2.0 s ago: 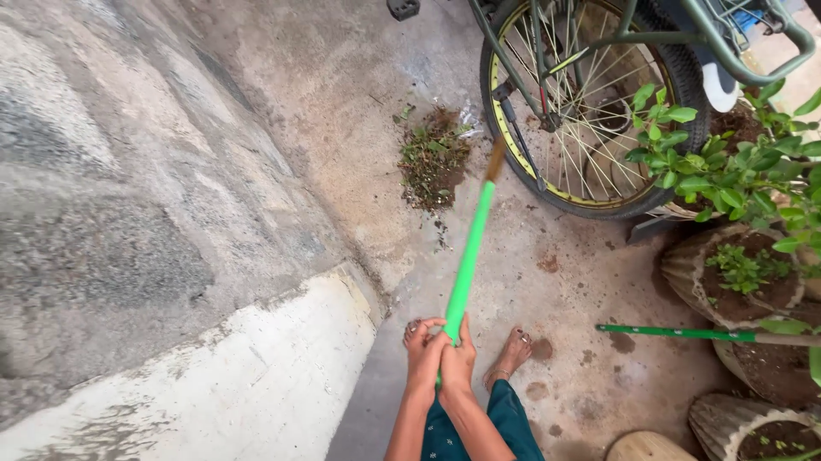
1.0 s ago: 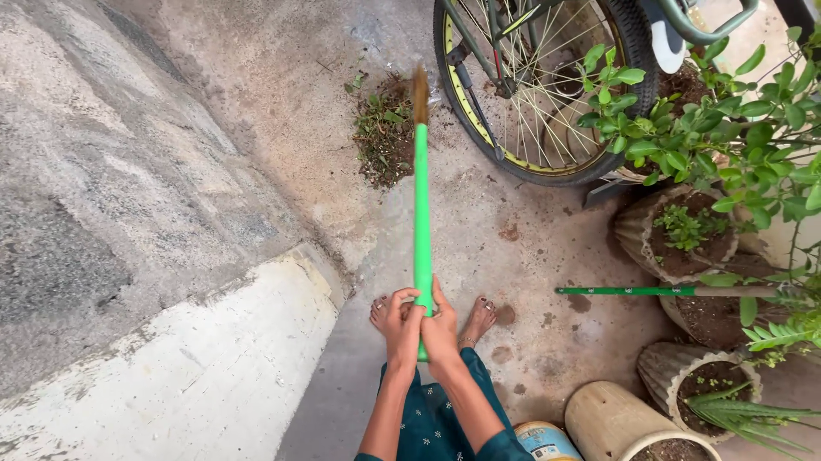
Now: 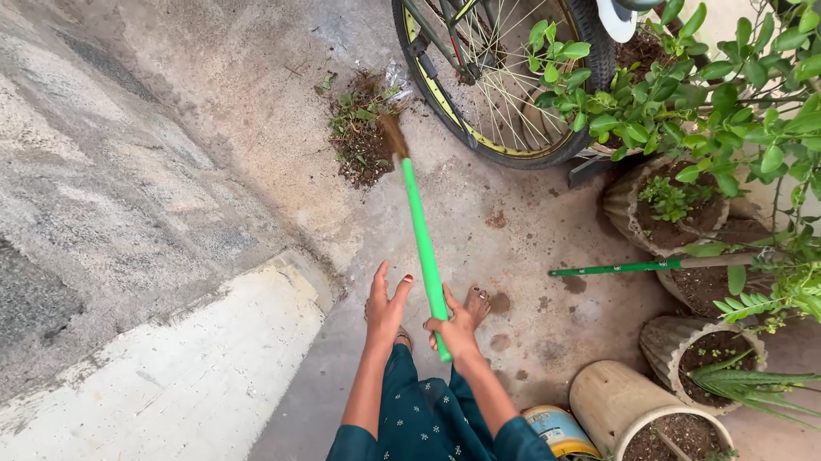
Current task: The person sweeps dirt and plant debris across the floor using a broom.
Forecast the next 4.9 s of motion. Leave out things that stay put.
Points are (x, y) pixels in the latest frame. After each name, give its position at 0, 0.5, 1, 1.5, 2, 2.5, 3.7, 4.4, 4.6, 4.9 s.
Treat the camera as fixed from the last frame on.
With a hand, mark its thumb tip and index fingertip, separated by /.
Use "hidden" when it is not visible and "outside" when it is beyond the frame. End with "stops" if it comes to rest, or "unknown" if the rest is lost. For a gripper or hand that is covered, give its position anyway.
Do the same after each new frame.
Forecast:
green-handled broom: (419, 230) (397, 238) (456, 262) (415, 194) (475, 242) (501, 233) (421, 240) (337, 218) (370, 247) (404, 173)
left hand: (409, 280)/(388, 261) (384, 278)/(364, 264) (367, 285)/(349, 273) (375, 287)/(356, 273) (414, 274)/(393, 258) (457, 265)/(434, 250) (412, 276)/(396, 268) (346, 270)/(340, 261) (342, 268)/(336, 261) (371, 257)/(363, 255)
right hand: (427, 327)/(442, 286) (398, 290)/(400, 274) (435, 335)/(452, 301) (416, 249)/(427, 217) (490, 321)/(495, 282) (509, 289)/(507, 269) (433, 286)/(431, 278) (388, 282)/(383, 240) (432, 282)/(415, 253) (463, 199)/(454, 189)

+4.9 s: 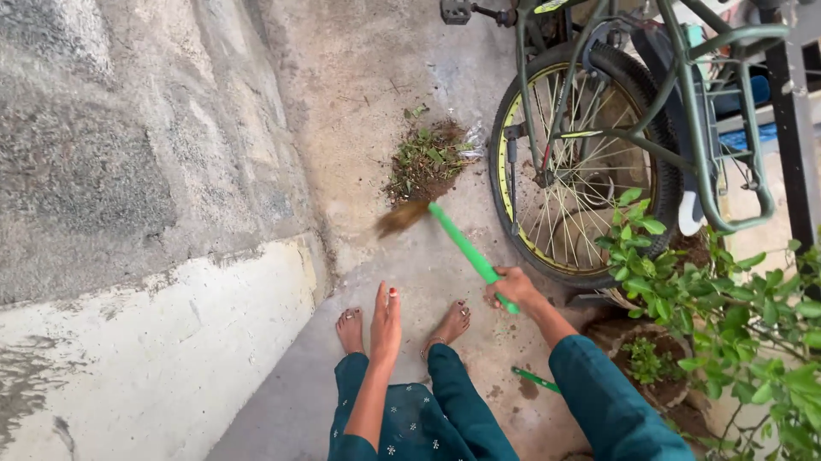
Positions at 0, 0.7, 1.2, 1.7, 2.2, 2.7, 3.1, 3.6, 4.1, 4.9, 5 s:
green-handled broom: (457, 238) (477, 181) (452, 202) (461, 183) (460, 191) (476, 172) (459, 136) (461, 227) (379, 161) (420, 172) (411, 170)
pile of dirt and plant debris: (427, 161) (427, 161) (427, 161) (427, 161) (427, 161) (427, 161) (427, 161) (427, 161) (409, 124) (382, 76) (382, 76)
left hand: (393, 292)/(381, 280) (433, 256)/(417, 252) (427, 262)/(414, 259) (413, 271)/(403, 268) (417, 275)/(407, 274) (416, 280)/(403, 275) (427, 283)/(413, 277) (465, 263)/(466, 273) (382, 201)/(390, 204) (394, 208)/(401, 214) (390, 204)/(398, 211)
right hand: (489, 294)/(484, 278) (505, 227)/(505, 207) (500, 265)/(494, 236) (493, 236)/(497, 209) (511, 253)/(506, 222) (505, 219)/(509, 195) (496, 213)/(497, 182) (465, 271)/(458, 273) (382, 203)/(384, 190) (399, 218)/(416, 213) (395, 215)/(410, 211)

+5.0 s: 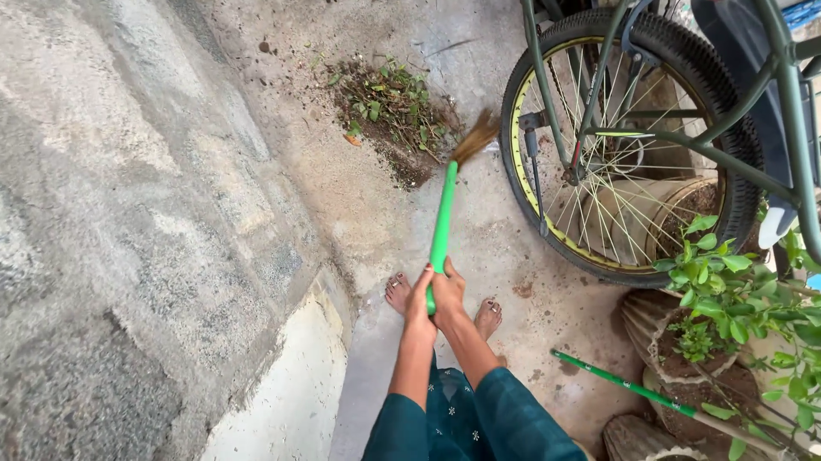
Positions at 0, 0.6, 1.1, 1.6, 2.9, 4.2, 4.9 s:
green-handled broom: (444, 215) (356, 152) (402, 263) (405, 204) (446, 284) (421, 251) (404, 286)
pile of dirt and plant debris: (391, 111) (349, 85) (331, 87) stops
left hand: (430, 269)/(438, 267) (370, 260)/(376, 245) (393, 327)/(397, 317) (396, 299)/(411, 292) (425, 333)/(446, 335) (407, 339)/(425, 330) (406, 338)/(416, 336)
right hand: (435, 271)/(448, 257) (374, 256)/(385, 218) (397, 317)/(405, 298) (404, 309)/(422, 269) (430, 346)/(441, 321) (416, 361)/(434, 316) (414, 357)/(415, 324)

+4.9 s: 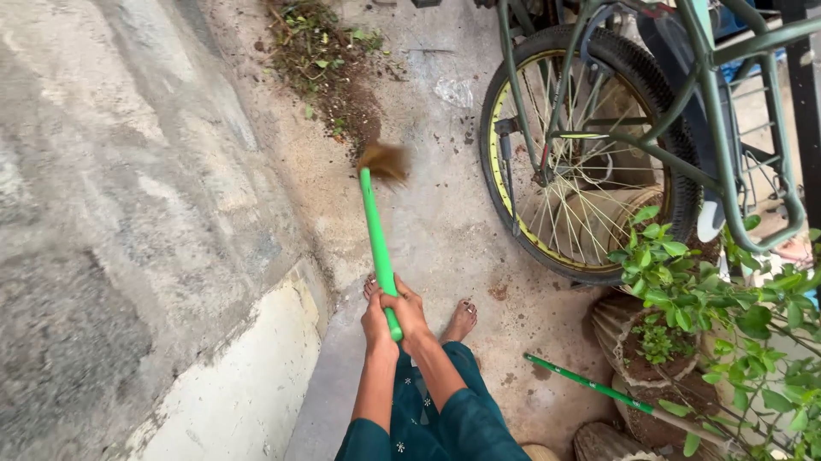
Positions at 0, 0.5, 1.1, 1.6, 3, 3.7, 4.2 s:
green-handled broom: (377, 239) (392, 235) (402, 245) (413, 203) (392, 286) (443, 187) (450, 243)
left hand: (378, 290)/(389, 291) (379, 289)/(392, 293) (448, 297)/(468, 300) (440, 299)/(434, 289) (417, 317)/(399, 315) (437, 290)/(397, 295) (446, 300)/(409, 303)
right hand: (382, 299)/(386, 273) (384, 298)/(394, 272) (459, 311)/(448, 270) (477, 259)/(466, 221) (465, 294)/(442, 269) (510, 212)/(496, 187) (536, 250)/(508, 228)

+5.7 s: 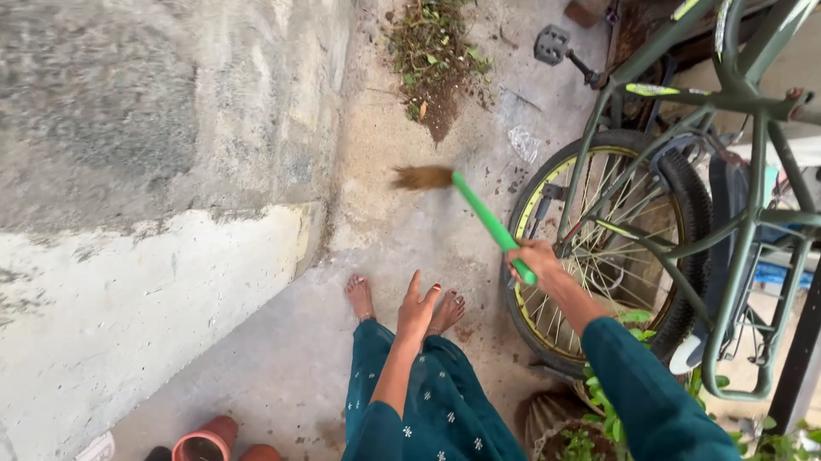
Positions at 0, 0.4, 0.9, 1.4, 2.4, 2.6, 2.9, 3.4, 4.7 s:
green-handled broom: (482, 215) (486, 185) (496, 221) (556, 145) outside outside outside outside outside
dark green bicycle: (693, 141) (693, 141) (693, 141) (693, 141) (693, 141) (693, 141) (693, 141) outside (756, 142)
left hand: (438, 288)/(417, 270) (423, 280)/(404, 261) (437, 263)/(423, 229) (542, 254)/(541, 243) outside outside outside outside outside
right hand: (508, 261)/(509, 243) (506, 270)/(511, 243) (485, 288)/(498, 265) (556, 344)/(582, 296) outside outside outside outside outside

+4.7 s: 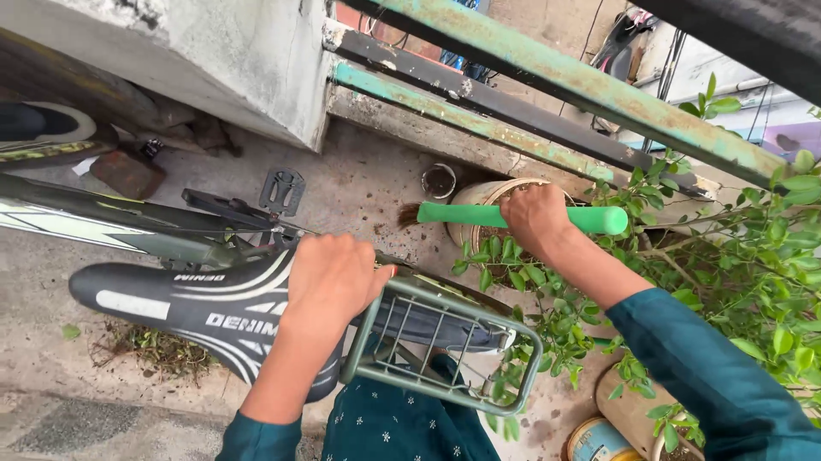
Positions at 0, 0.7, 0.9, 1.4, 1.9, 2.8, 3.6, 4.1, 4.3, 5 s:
green-handled broom: (500, 216) (488, 228) (459, 225) (482, 227) (449, 205) (449, 193) (459, 177) (456, 175) (446, 176) (447, 172)
dark green bicycle: (244, 262) (254, 254) (246, 252) (240, 263) (228, 264) (198, 271) (191, 269) (190, 264) stops
left hand: (393, 271)/(355, 273) (393, 286)/(359, 287) (395, 284)/(360, 285) (379, 289)/(351, 276) (374, 273)/(368, 228) (328, 252)/(322, 214) (327, 256)/(327, 225) (331, 257)/(331, 222) (331, 259)/(332, 225) (346, 252)/(333, 216)
right hand: (515, 222)/(514, 211) (497, 235)/(498, 229) (483, 235)/(474, 225) (489, 228)/(488, 226) (472, 219)/(463, 200) (467, 194)/(453, 184) (477, 187)/(472, 170) (480, 191)/(473, 173) (483, 195)/(471, 170) (476, 190)/(463, 172)

